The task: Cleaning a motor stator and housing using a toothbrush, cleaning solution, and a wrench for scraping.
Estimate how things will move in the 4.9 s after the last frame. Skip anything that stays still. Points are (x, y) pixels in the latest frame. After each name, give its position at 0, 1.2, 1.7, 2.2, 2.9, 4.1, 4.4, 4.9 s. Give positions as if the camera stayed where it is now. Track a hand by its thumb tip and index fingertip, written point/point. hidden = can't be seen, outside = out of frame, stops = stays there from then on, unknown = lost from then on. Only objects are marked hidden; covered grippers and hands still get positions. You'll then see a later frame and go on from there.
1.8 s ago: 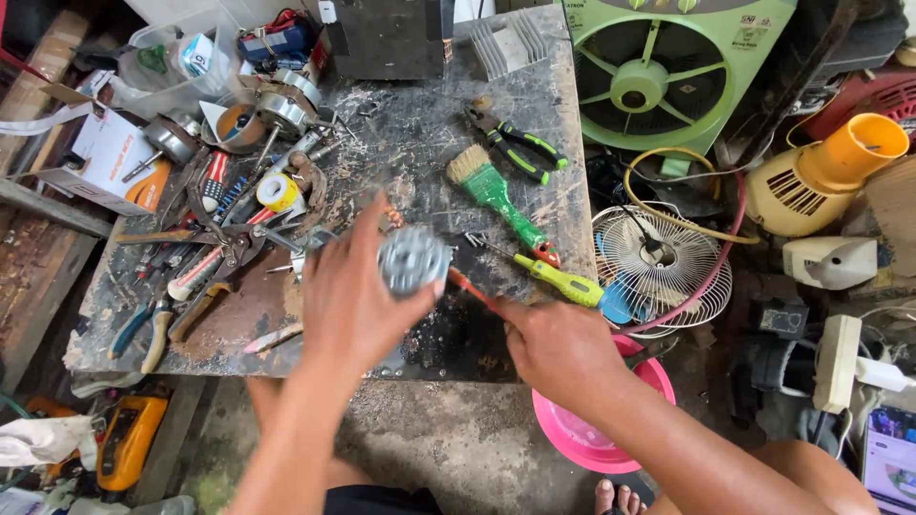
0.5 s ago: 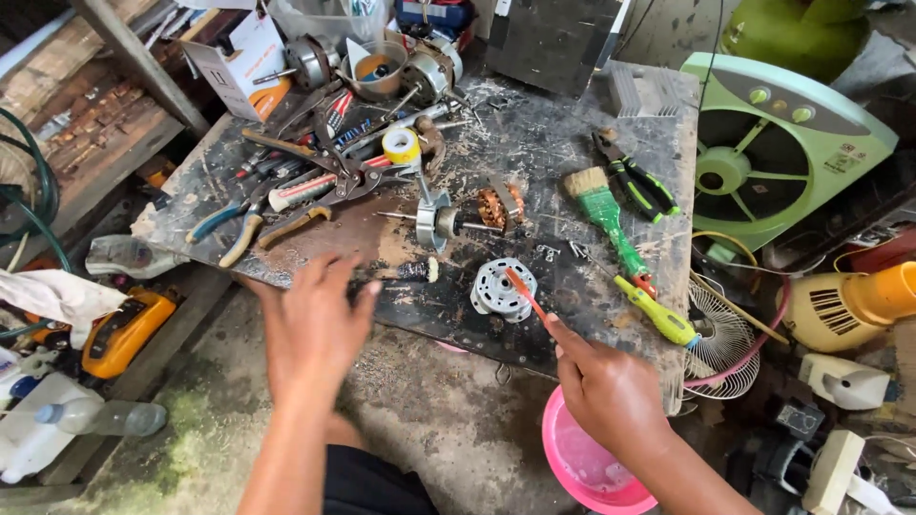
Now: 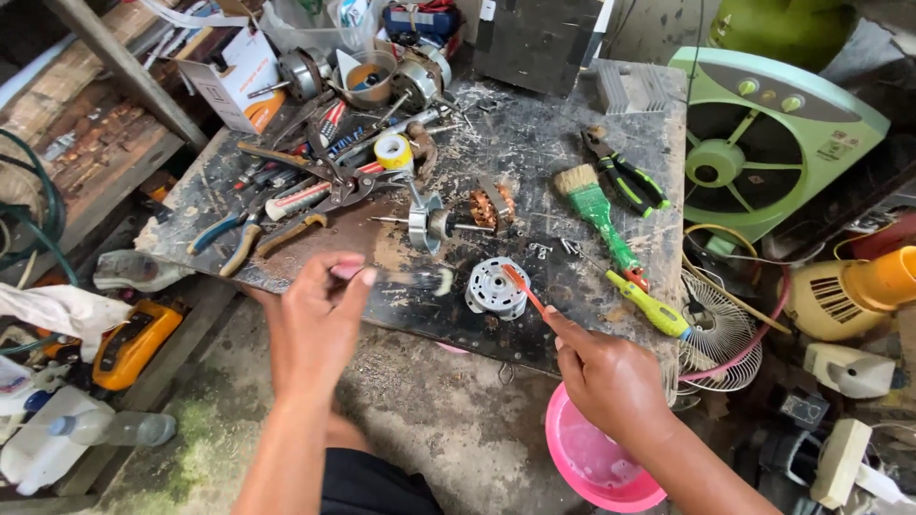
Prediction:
orange toothbrush: (534, 298) (538, 307) (543, 326) (532, 308) (533, 302) (529, 310) (518, 311) (504, 315)
pink and black toothbrush: (389, 276) (481, 241) (526, 440) (498, 414) (453, 372) (503, 231) (517, 230) (513, 233)
left hand: (372, 276)/(364, 263) (476, 247)/(475, 241) (533, 458)/(533, 435) (582, 424)/(589, 428) (456, 382)/(452, 357) (497, 216)/(491, 240) (522, 224)/(506, 240) (520, 224)/(511, 226)
right hand: (569, 347)/(550, 315) (573, 366)/(557, 326) (588, 374)/(565, 341) (581, 352)/(551, 320) (579, 345)/(553, 314) (570, 358)/(548, 326) (539, 345)/(523, 310) (531, 359)/(507, 312)

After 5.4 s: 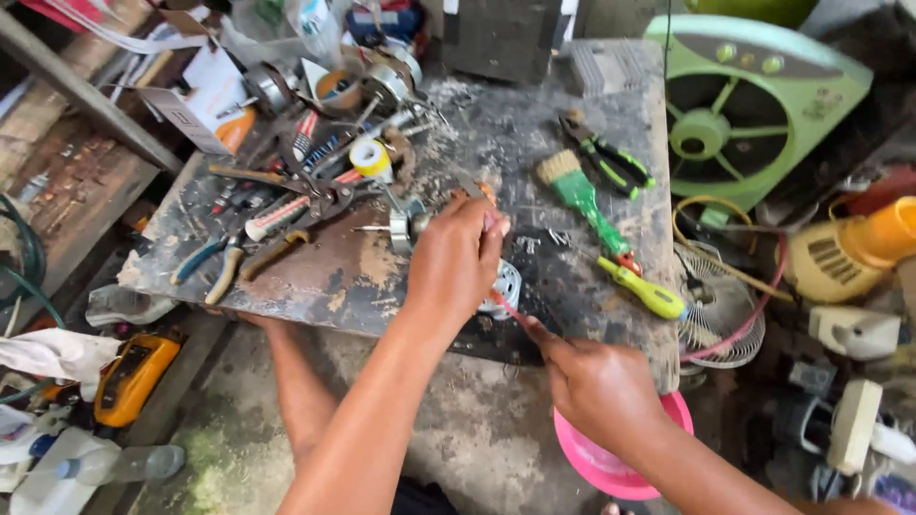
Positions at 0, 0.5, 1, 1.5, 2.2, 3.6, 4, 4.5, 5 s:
orange toothbrush: (511, 310) (505, 301) (505, 294) (514, 284) (528, 288) (509, 295) (522, 278) (521, 305) (536, 303)
pink and black toothbrush: (492, 226) (475, 238) (439, 243) (448, 238) (452, 237) (454, 234) (453, 234) (453, 235) (456, 226)
left hand: (502, 220)/(496, 235) (480, 233)/(479, 240) (451, 240)/(453, 248) (459, 233)/(452, 246) (464, 233)/(453, 248) (464, 231)/(455, 239) (462, 232)/(453, 241) (464, 232)/(459, 247) (466, 228)/(456, 237)
right hand: (557, 360)/(527, 321) (553, 351)/(523, 315) (545, 343)/(522, 311) (553, 332)/(531, 296) (565, 337)/(545, 301) (545, 350)/(526, 320) (556, 332)/(544, 307) (568, 352)/(542, 323) (578, 351)/(554, 317)

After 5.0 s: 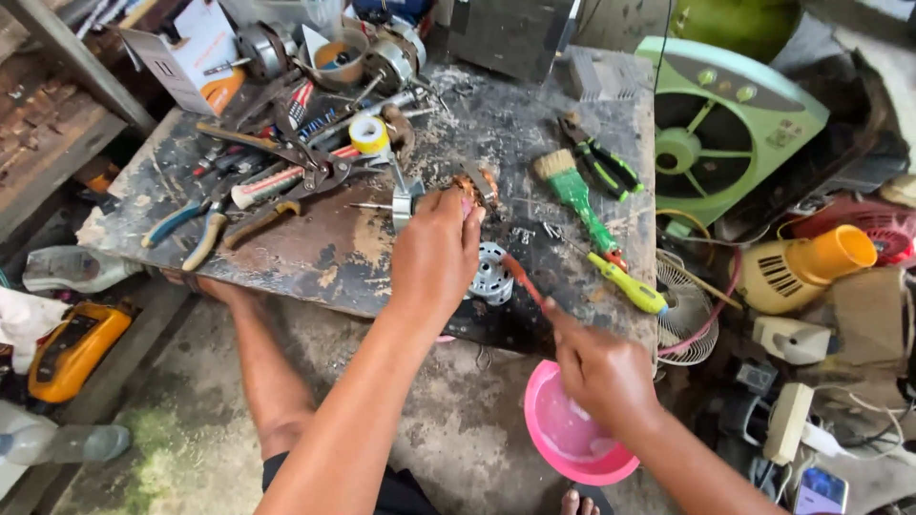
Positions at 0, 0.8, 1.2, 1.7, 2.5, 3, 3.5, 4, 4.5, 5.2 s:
orange toothbrush: (532, 290) (556, 318) (505, 309) (504, 316) (526, 326) (527, 303) (528, 283) (524, 289) (529, 303) (520, 288)
pink and black toothbrush: (468, 207) (513, 217) (534, 215) (529, 208) (488, 202) (481, 206) (486, 206) (493, 204) (479, 200) (423, 239)
left hand: (478, 210)/(466, 218) (519, 218)/(503, 232) (533, 227)/(518, 234) (536, 217)/(519, 246) (504, 206)/(489, 216) (494, 204)/(479, 222) (501, 211)/(482, 220) (505, 207)/(491, 217) (492, 201)/(476, 222) (432, 235)/(435, 242)
right hand: (568, 338)/(549, 304) (592, 366)/(575, 337) (517, 330)/(506, 306) (524, 348)/(506, 312) (576, 371)/(553, 345) (554, 347)/(542, 320) (545, 335)/(534, 298) (541, 333)/(525, 300) (550, 349)/(535, 315) (540, 332)/(527, 301)

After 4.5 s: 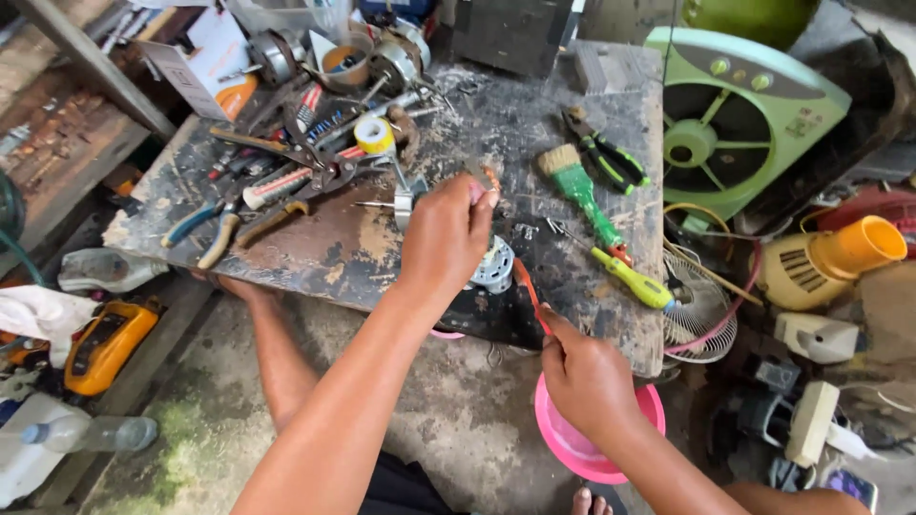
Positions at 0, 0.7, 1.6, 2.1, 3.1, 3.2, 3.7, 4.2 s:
orange toothbrush: (534, 298) (524, 282) (497, 307) (516, 284) (606, 442) (599, 447) (585, 431) (587, 431)
pink and black toothbrush: (478, 195) (425, 234) (455, 204) (458, 204) stops
left hand: (491, 195)/(476, 216) (433, 230)/(436, 238) (468, 203)/(457, 221) (469, 205)/(459, 219) (474, 204)/(461, 200) (473, 202)/(460, 204) (479, 208)/(466, 188) (476, 205)/(465, 188)
right hand: (555, 343)/(540, 309) (544, 326)/(531, 295) (534, 359)/(518, 321) (545, 335)/(530, 301) (621, 471)/(613, 460) (605, 469)/(609, 471) (595, 444)/(583, 427) (595, 441)/(585, 426)

